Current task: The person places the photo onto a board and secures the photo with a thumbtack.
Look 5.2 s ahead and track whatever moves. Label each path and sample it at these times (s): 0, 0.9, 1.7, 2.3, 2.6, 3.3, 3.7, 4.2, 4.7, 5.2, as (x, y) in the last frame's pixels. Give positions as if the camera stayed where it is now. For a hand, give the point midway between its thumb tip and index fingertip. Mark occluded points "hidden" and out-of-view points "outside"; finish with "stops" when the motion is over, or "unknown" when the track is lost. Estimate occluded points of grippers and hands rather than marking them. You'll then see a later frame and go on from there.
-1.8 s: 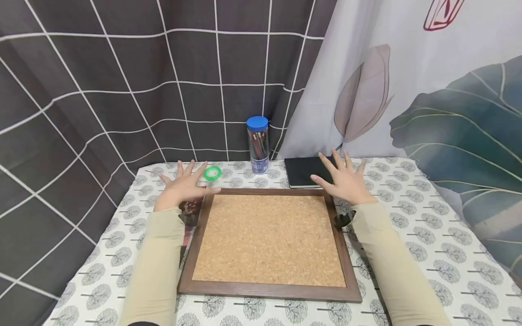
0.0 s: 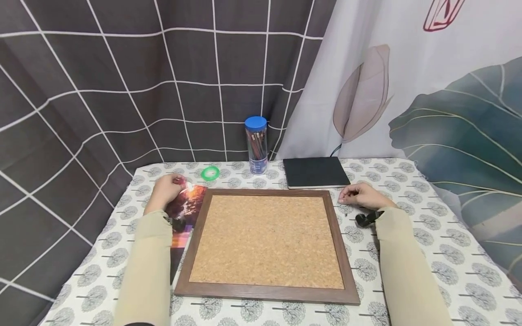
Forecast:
red autumn stream photo: (187, 203) (187, 168) (234, 203) (238, 223) (237, 224) (237, 225) (237, 227) stops
small thumbtack: (340, 202) (341, 190) (341, 190) (333, 187) (314, 188) (264, 185) (236, 198) (237, 204) stops
left hand: (185, 183) (169, 151) (220, 185) (233, 204) (233, 205) stops
right hand: (344, 201) (346, 191) (345, 191) (337, 187) (319, 188) (269, 186) (241, 200) (240, 205) stops

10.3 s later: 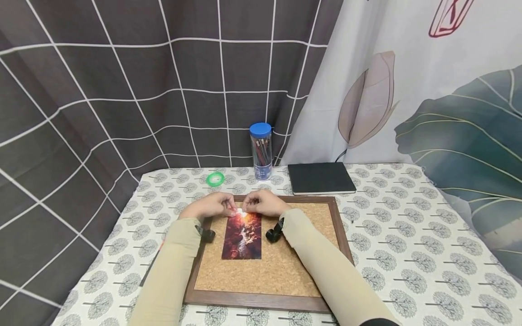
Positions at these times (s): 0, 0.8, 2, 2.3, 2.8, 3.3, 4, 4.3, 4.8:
purple sunset photo: hidden hidden (173, 257) (173, 257) (173, 257) (172, 258) (196, 206) (236, 202) (280, 218)
left hand: (238, 214) (237, 214) (215, 198) (186, 212) (182, 235) (178, 237) (191, 188) (225, 187) (271, 197)
right hand: (247, 210) (246, 210) (247, 209) (247, 209) (247, 210) (246, 206) (317, 179) (352, 185) (355, 216)

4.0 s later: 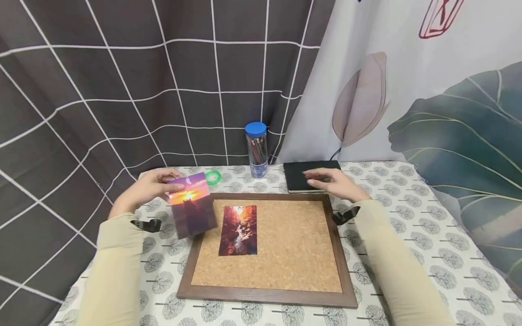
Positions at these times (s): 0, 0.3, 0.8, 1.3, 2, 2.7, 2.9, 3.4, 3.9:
purple sunset photo: (192, 205) (231, 201) (273, 216) (278, 222) (279, 223) (279, 226) (280, 228) (279, 231) (279, 232)
small thumbtack: (345, 219) (345, 219) (345, 219) (344, 216) (344, 215) (343, 213) (343, 211) (342, 210) (283, 202)
left hand: (187, 186) (220, 185) (266, 196) (273, 205) (275, 204) (276, 205) (275, 207) (276, 209) (274, 212)
right hand: (311, 177) (345, 183) (348, 213) (349, 215) (348, 213) (348, 212) (347, 211) (347, 210) (290, 205)

